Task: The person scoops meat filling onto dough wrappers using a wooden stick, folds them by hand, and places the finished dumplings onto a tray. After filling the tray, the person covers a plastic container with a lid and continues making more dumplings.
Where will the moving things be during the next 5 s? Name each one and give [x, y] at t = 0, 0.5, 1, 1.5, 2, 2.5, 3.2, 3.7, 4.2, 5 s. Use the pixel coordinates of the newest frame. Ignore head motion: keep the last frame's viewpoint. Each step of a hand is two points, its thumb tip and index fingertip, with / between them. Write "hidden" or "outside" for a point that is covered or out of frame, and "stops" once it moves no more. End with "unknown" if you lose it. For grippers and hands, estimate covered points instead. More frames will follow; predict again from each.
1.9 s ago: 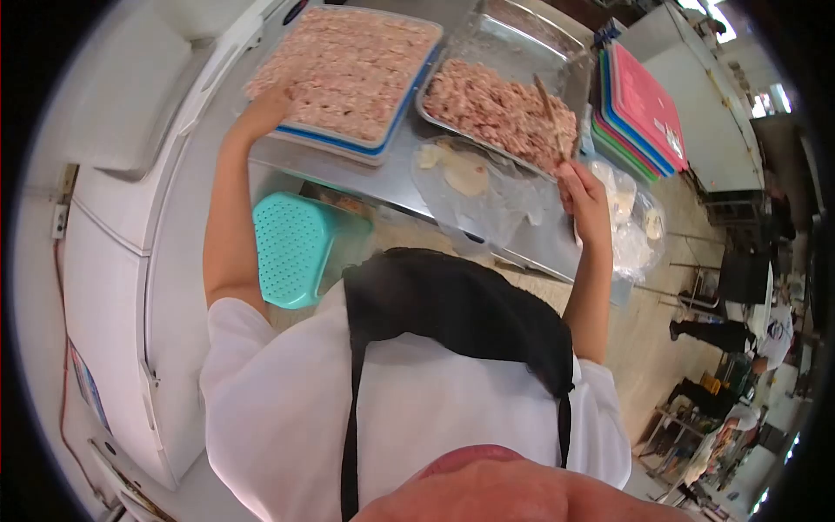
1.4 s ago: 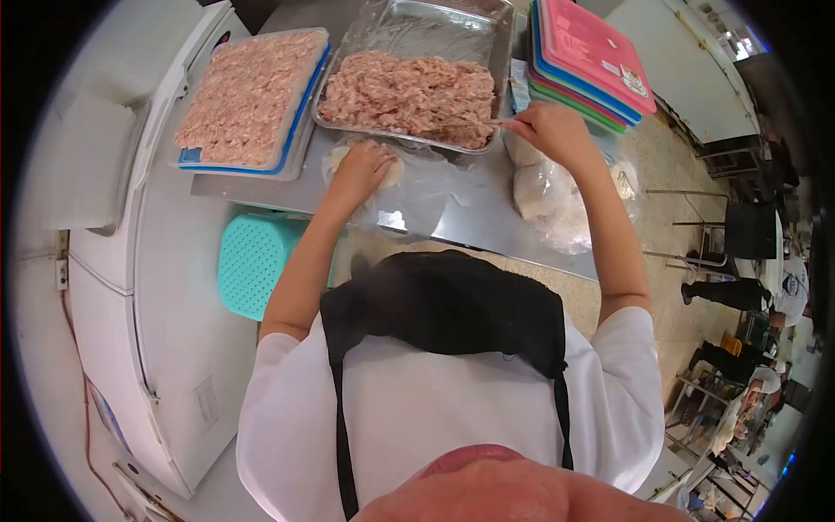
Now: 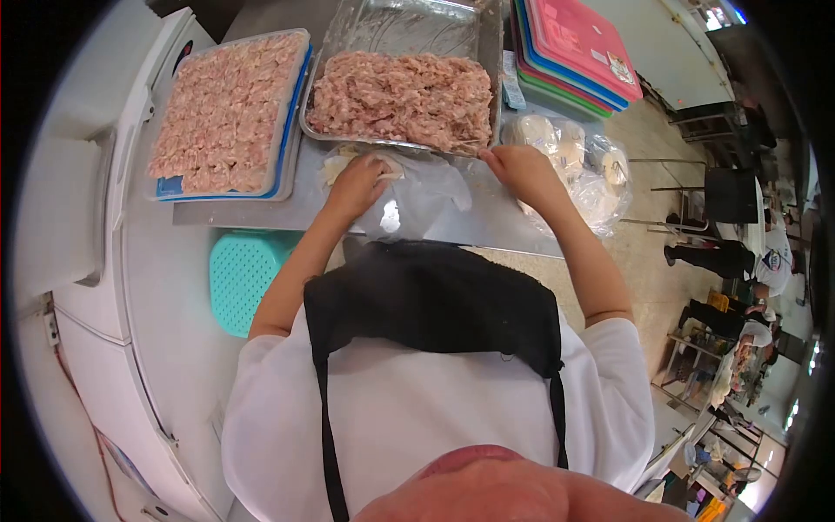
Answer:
wooden stick: [457, 142] [444, 115] [399, 105] [383, 90] [443, 126] [495, 100] [470, 112] [463, 128] [309, 163] [313, 132]
round dough wrapper / dumpling: [388, 167] [347, 140] [376, 103] [373, 109] [395, 112] [431, 100] [411, 109] [402, 127] [265, 159] [174, 172]
torn dough wrapper: hidden hidden hidden [397, 132] [483, 133] [568, 144] hidden hidden [316, 219] [271, 211]
left hand: [388, 181]/[386, 166] [326, 134]/[334, 132] [323, 78]/[362, 69] [322, 91]/[368, 78] [341, 81]/[389, 75] [452, 112]/[436, 66] [438, 126]/[421, 103] [430, 144]/[411, 99] [293, 178]/[285, 138] [174, 177]/[162, 146]
right hand: [485, 154]/[498, 166] [461, 120]/[449, 140] [430, 124]/[425, 116] [407, 147]/[413, 140] [484, 139]/[494, 143] [538, 123]/[540, 134] [505, 123]/[517, 124] [506, 137]/[517, 137] [350, 165]/[381, 153] [331, 156]/[352, 174]

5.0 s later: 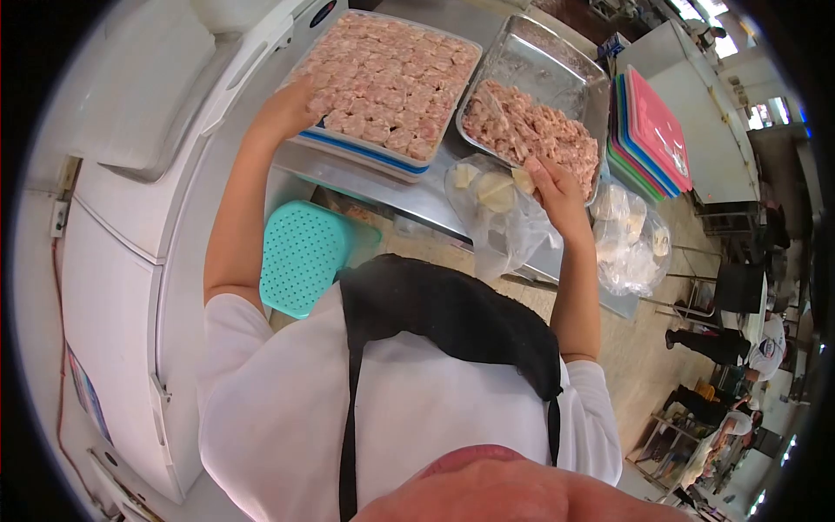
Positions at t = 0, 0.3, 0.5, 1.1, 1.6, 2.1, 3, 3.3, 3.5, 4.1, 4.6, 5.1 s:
wooden stick: [517, 137] [536, 119] [526, 112] [562, 126] [560, 133] [551, 129] [544, 184] [548, 181] [565, 165] [545, 182] [568, 155] [519, 174]
torn dough wrapper: [524, 179] [530, 156] [514, 149] [519, 149] [504, 154] [504, 182] [553, 222] [570, 220] [570, 220] [570, 220] [570, 220] hidden
round dough wrapper / dumpling: [494, 192] [494, 192] [494, 192] [494, 192] [494, 192] [497, 194] [501, 197] [498, 181] [474, 167] [479, 175] [482, 162] [453, 141]
thin clear plastic bag: [502, 224] [502, 224] [502, 224] [502, 224] [502, 224] [502, 224] [502, 224] [502, 224] [498, 214] [511, 223] [536, 215] [545, 206]
left hand: [321, 108]/[318, 73] [350, 114]/[351, 84] [485, 159]/[487, 142] [480, 136]/[490, 136] [488, 150]/[481, 138] [481, 166]/[488, 150] [504, 193]/[506, 188] [505, 190]/[502, 183] [479, 156]/[480, 154] [493, 182]/[487, 174] [497, 153]/[496, 145] [457, 126]/[459, 119]
right hand: [531, 162]/[531, 183] [543, 152]/[530, 169] [513, 165]/[510, 163] [522, 161]/[527, 158] [526, 166]/[526, 160] [521, 178]/[517, 170] [554, 213]/[551, 206] [562, 209]/[559, 201] [581, 202]/[580, 196] [558, 208]/[553, 209] [577, 190]/[571, 182] [525, 209]/[526, 204]

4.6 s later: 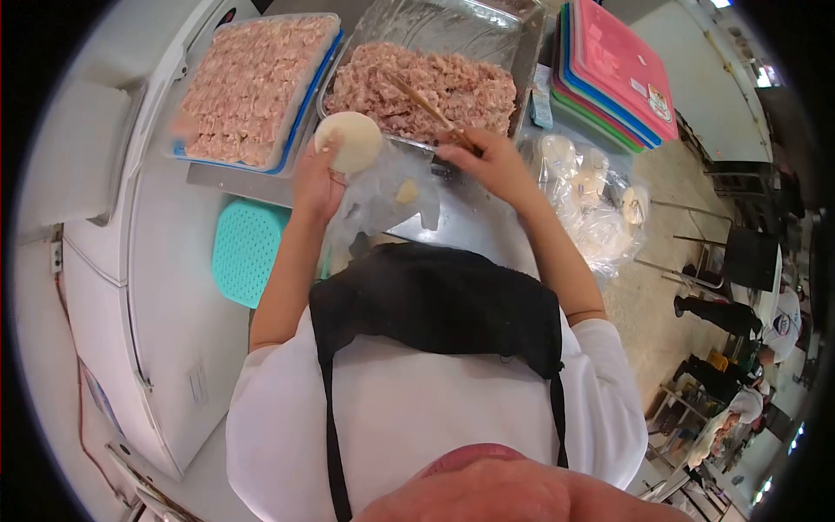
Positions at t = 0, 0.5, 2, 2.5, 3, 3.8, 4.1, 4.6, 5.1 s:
wooden stick: [429, 110] [390, 145] hidden [440, 93] [423, 108] [413, 102] [435, 95] [495, 121] [495, 108]
round dough wrapper / dumpling: [348, 141] [310, 125] [417, 166] [387, 98] [367, 88] [361, 88] [389, 79] [408, 66] [447, 92]
left hand: [332, 134]/[341, 123] [291, 118]/[304, 106] [405, 147]/[431, 140] [355, 72]/[395, 67] [322, 57]/[379, 51] [386, 113]/[402, 70] [392, 95]/[389, 77] [408, 46]/[422, 47] [467, 114]/[457, 85]
right hand: [444, 153]/[447, 143] [401, 186]/[406, 178] [459, 139]/[464, 150] [459, 114]/[443, 126] [463, 135]/[466, 124] [462, 131]/[461, 119] [469, 122]/[468, 101] [509, 148]/[509, 135] [533, 136]/[520, 122]

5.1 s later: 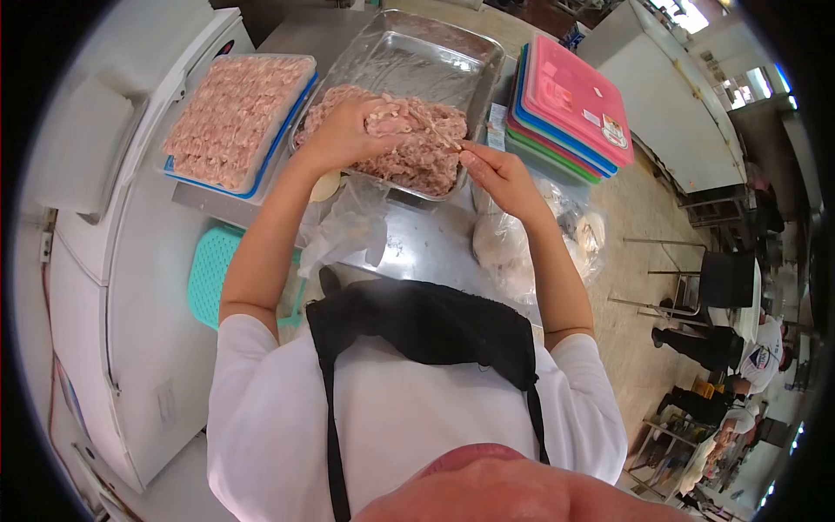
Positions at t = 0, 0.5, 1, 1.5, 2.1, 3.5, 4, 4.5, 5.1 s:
wooden stick: [431, 138] [422, 132] [408, 151] [384, 131] [327, 147] [345, 157] [392, 166] [406, 170] [427, 170]
round dough wrapper / dumpling: [384, 124] [372, 124] [368, 139] [309, 141] [167, 159] [164, 153] hidden hidden hidden
round dough wrapper / dumpling: [325, 185] [325, 185] [325, 185] [325, 185] [325, 185] [325, 185] [328, 183] [331, 184] [368, 226]
left hand: [402, 144]/[397, 119] [381, 140]/[383, 119] [386, 160]/[393, 125] [324, 158]/[323, 120] [168, 170]/[165, 146] [164, 160]/[168, 131] [287, 203]/[296, 188] [317, 179]/[317, 176] [359, 242]/[365, 229]
right hand: [464, 160]/[455, 151] [455, 157]/[451, 138] [459, 170]/[454, 154] [408, 156]/[411, 133] [344, 177]/[352, 170] [354, 194]/[364, 187] [413, 176]/[430, 178] [425, 176]/[443, 182] [435, 173]/[454, 179]

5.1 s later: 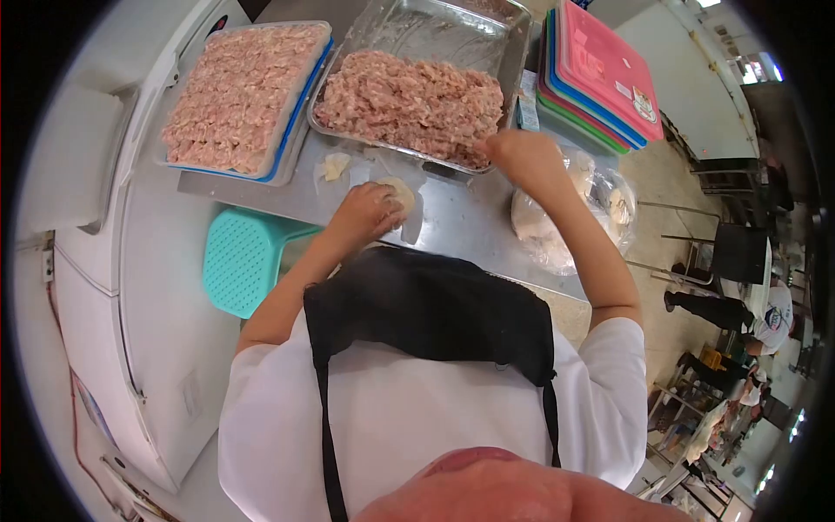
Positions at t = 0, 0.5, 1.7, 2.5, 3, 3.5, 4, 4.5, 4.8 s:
wooden stick: [470, 144] [419, 131] [414, 98] [399, 89] [423, 107] [398, 85] [406, 98] [428, 73] [412, 111]
round dough wrapper / dumpling: [397, 198] [398, 176] [399, 133] [402, 137] [343, 91] [386, 80] [361, 85] [372, 65] [374, 102]
folded dough wrapper piece: hidden hidden hidden [406, 153] [436, 171] [440, 203] stops
left hand: [396, 219]/[401, 206] [378, 172]/[381, 167] [346, 122]/[354, 114] [378, 125]/[380, 122] [295, 95]/[303, 68] [342, 59]/[367, 48] [304, 50]/[355, 47] [381, 67]/[362, 12] [381, 122]/[399, 82]
right hand: [481, 147]/[498, 153] [420, 131]/[444, 138] [402, 126]/[406, 128] [388, 116]/[395, 127] [416, 136]/[431, 145] [417, 102]/[416, 97] [445, 121]/[445, 108] [474, 104]/[459, 115] [455, 130]/[448, 120]

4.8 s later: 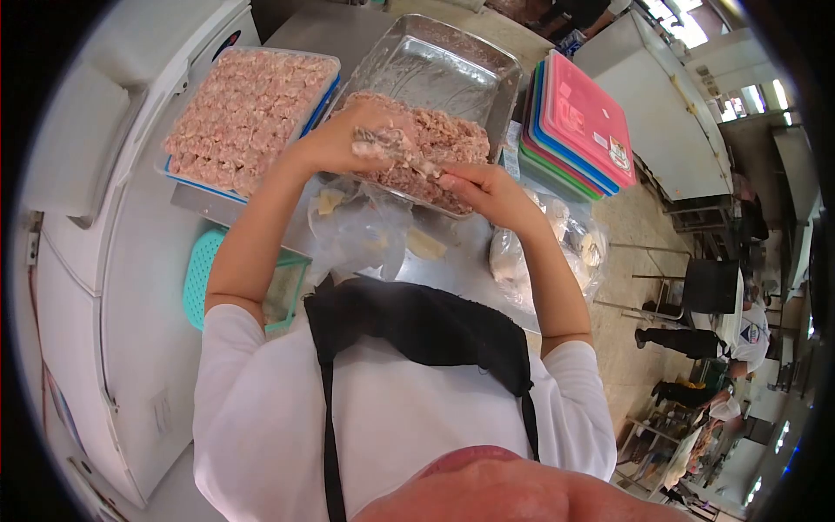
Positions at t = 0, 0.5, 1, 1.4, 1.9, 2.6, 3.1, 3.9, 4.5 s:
wooden stick: [412, 159] [457, 160] [460, 157] [489, 170] [456, 143] [418, 150] [469, 153] [397, 136] [452, 168]
round dough wrapper / dumpling: [373, 144] [382, 144] [397, 144] [400, 141] [390, 132] [386, 130] [372, 118] [351, 122] [156, 155]
left hand: [384, 167]/[403, 130] [401, 167]/[389, 143] [411, 164]/[403, 135] [425, 169]/[416, 134] [407, 148]/[396, 124] [391, 152]/[390, 129] [385, 139]/[392, 98] [373, 142]/[367, 108] [159, 163]/[147, 142]
right hand: [450, 181]/[443, 170] [482, 179]/[480, 168] [492, 179]/[488, 162] [506, 175]/[503, 165] [487, 172]/[485, 150] [457, 178]/[453, 161] [485, 166]/[486, 156] [440, 160]/[439, 140] [470, 177]/[466, 169]

